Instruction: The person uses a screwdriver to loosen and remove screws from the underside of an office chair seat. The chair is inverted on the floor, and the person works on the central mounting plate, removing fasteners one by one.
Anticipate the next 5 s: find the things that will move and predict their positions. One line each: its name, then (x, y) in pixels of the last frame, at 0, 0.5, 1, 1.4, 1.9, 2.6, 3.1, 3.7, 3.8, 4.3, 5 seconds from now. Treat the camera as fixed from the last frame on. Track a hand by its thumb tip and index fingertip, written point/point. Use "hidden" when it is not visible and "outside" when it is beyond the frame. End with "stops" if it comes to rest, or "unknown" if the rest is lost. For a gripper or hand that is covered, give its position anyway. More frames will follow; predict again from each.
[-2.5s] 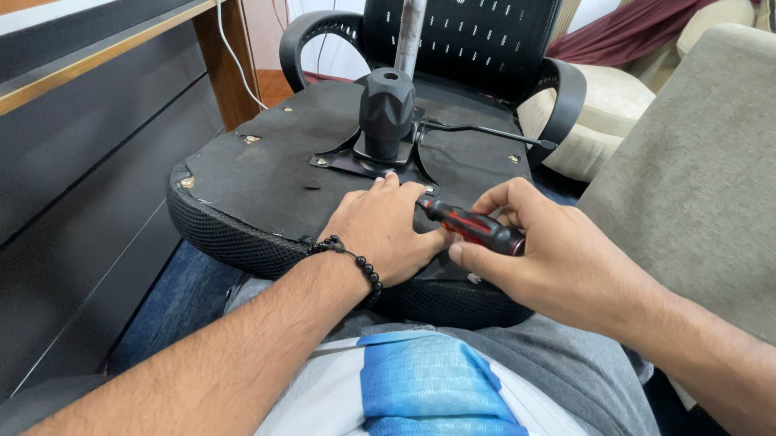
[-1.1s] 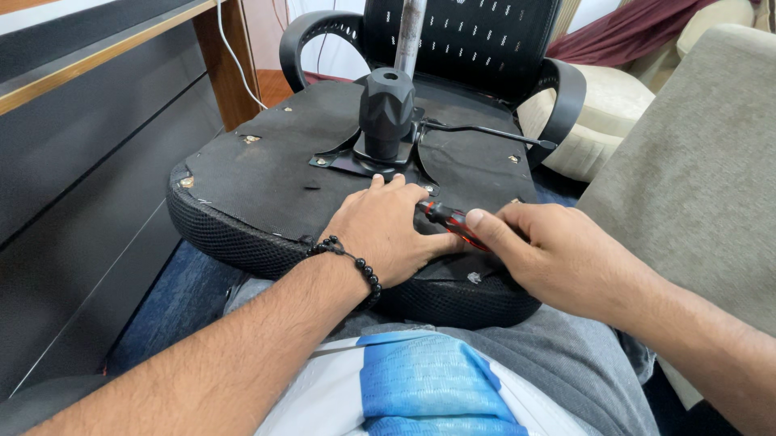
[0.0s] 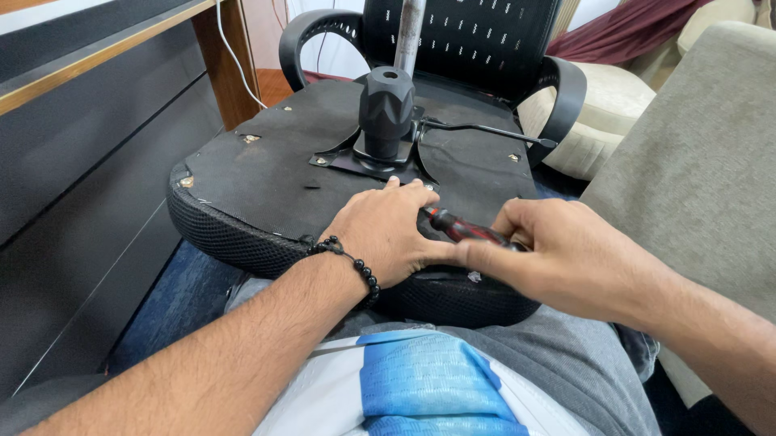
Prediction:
black and red screwdriver: (458, 226) (452, 231) (452, 234) (446, 224) (446, 237) (444, 246) (439, 237) stops
left hand: (483, 262)/(430, 206) (469, 253)/(418, 202) (465, 253)/(418, 202) (453, 237)/(421, 195) (444, 242)/(419, 195) (446, 248)/(413, 201) (440, 244)/(412, 213) (443, 243)/(417, 207) (434, 244)/(422, 201) (438, 243)/(421, 198) (424, 249)/(419, 199)
right hand: (468, 253)/(507, 270) (454, 275)/(481, 237) (452, 277)/(466, 233) (467, 238)/(461, 257) (450, 277)/(466, 243) (435, 287)/(413, 224) (425, 281)/(445, 230) (433, 296)/(451, 229) (426, 308)/(414, 217) (429, 294)/(440, 223) (441, 284)/(419, 215)

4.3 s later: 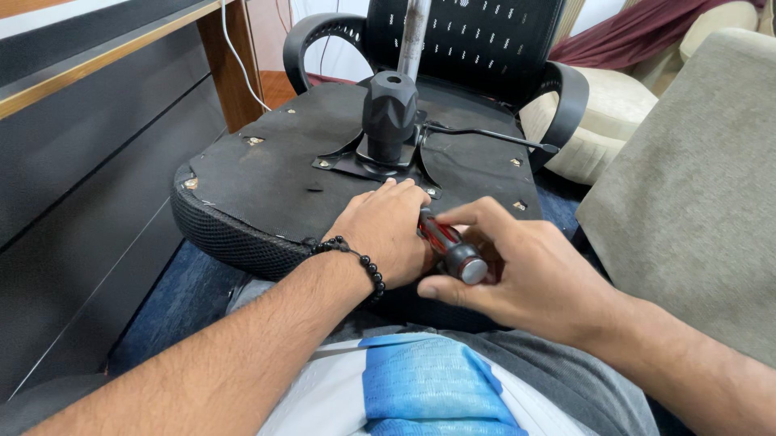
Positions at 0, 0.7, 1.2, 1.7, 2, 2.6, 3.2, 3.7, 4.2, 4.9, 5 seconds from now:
left hand: (441, 244)/(424, 199) (427, 250)/(422, 200) (431, 242)/(426, 207) (431, 240)/(421, 217) (434, 240)/(424, 208) (433, 244)/(421, 212) (431, 242)/(420, 220) (428, 236)/(420, 212) (440, 234)/(422, 199) (439, 243)/(423, 204) (438, 237)/(423, 211)
right hand: (432, 294)/(444, 223) (445, 284)/(423, 215) (438, 272)/(434, 216) (431, 272)/(430, 210) (427, 267)/(459, 216) (432, 272)/(433, 210) (442, 275)/(428, 210) (429, 275)/(464, 227) (441, 281)/(450, 214) (435, 276)/(453, 225) (438, 281)/(457, 227)

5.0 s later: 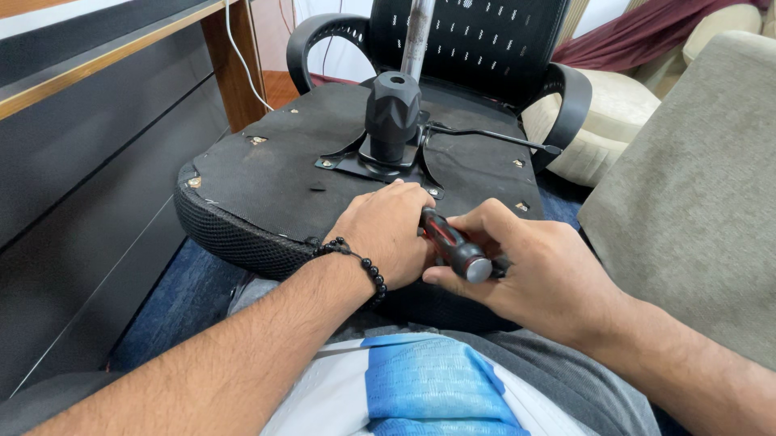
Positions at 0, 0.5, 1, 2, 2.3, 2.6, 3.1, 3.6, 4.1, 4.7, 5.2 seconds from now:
right hand: (440, 283)/(459, 229) (446, 282)/(459, 228) (454, 287)/(456, 233) (454, 279)/(447, 221) (438, 287)/(442, 218) (452, 296)/(433, 219) (450, 290)/(425, 218) (430, 282)/(435, 217) (429, 285)/(454, 224) (442, 285)/(442, 219) (461, 280)/(434, 223)

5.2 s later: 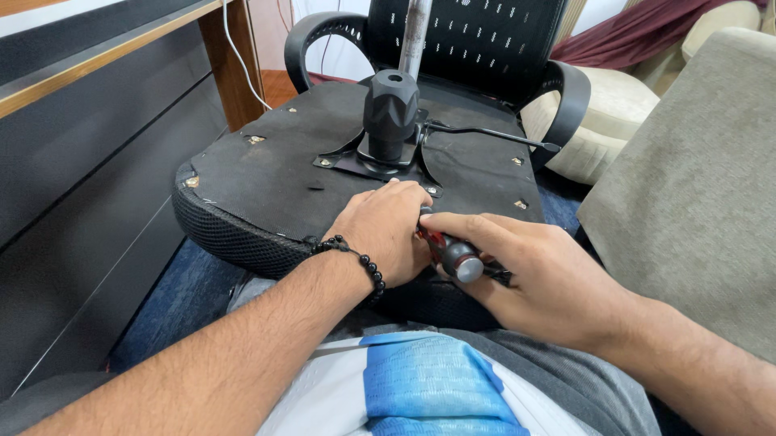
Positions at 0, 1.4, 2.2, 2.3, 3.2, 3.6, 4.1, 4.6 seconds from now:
left hand: (437, 248)/(422, 206) (437, 241)/(423, 224) (430, 238)/(425, 214) (425, 242)/(426, 207) (429, 245)/(426, 205) (439, 250)/(428, 202) (428, 258)/(431, 202) (448, 261)/(438, 209)
right hand: (460, 278)/(433, 221) (434, 267)/(465, 216) (437, 288)/(453, 225) (436, 295)/(428, 215) (465, 289)/(435, 226) (449, 292)/(433, 227) (447, 295)/(437, 235) (452, 293)/(420, 227)

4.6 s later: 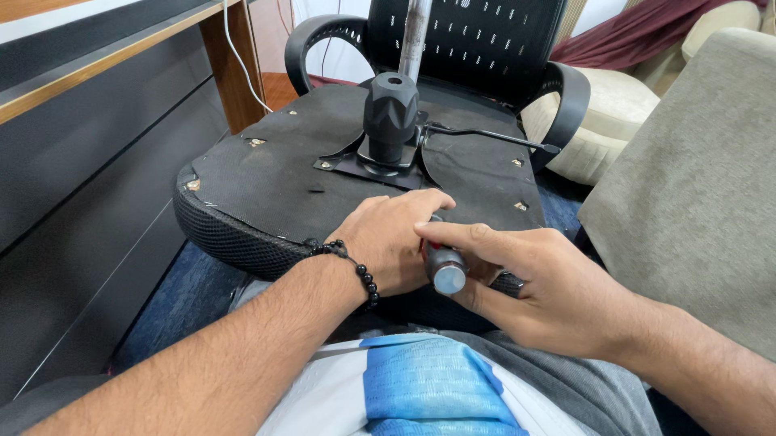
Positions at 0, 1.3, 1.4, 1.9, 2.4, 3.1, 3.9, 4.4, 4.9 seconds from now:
black and red screwdriver: (440, 254) (470, 201) (479, 203) (460, 215) (476, 218) (466, 218) (454, 236) (463, 245) (466, 249)
left hand: (449, 262)/(438, 210) (461, 221)/(436, 212) (469, 219)/(440, 200) (452, 233)/(436, 215) (465, 226)/(436, 221) (461, 232)/(431, 214) (457, 247)/(443, 205) (469, 246)/(439, 194) (458, 250)/(431, 211)
right hand: (452, 295)/(421, 228) (467, 222)/(492, 184) (487, 230)/(515, 200) (474, 255)/(472, 207) (470, 231)/(527, 253) (504, 207)/(495, 244) (484, 228)/(456, 256) (494, 236)/(456, 257) (480, 232)/(451, 260)

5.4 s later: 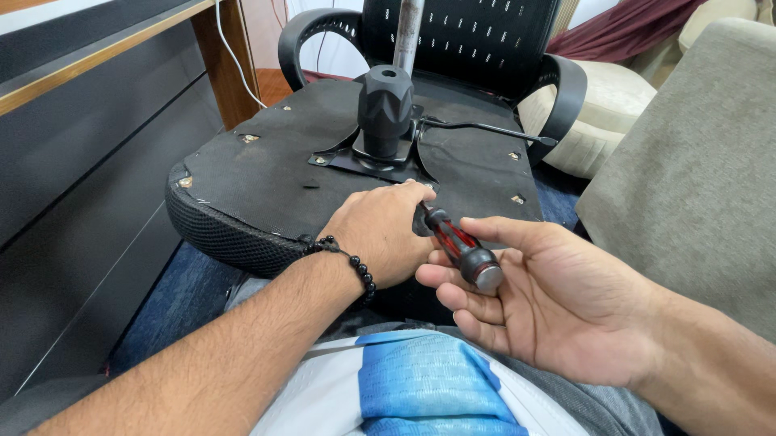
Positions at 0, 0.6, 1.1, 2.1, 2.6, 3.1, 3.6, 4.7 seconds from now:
black and red screwdriver: (453, 241) (452, 239) (454, 241) (450, 246) (448, 249) (447, 252) (444, 243) (429, 247)
left hand: (447, 241)/(427, 200) (448, 245)/(426, 203) (446, 240)/(426, 204) (443, 231)/(426, 202) (436, 238)/(422, 205) (439, 250)/(428, 204) (422, 244)/(429, 198) (424, 251)/(430, 212)
right hand: (469, 220)/(438, 257) (466, 219)/(443, 255) (463, 220)/(448, 249) (453, 231)/(476, 286) (442, 227)/(480, 290) (437, 227)/(466, 285) (460, 223)/(432, 258) (449, 228)/(423, 276)

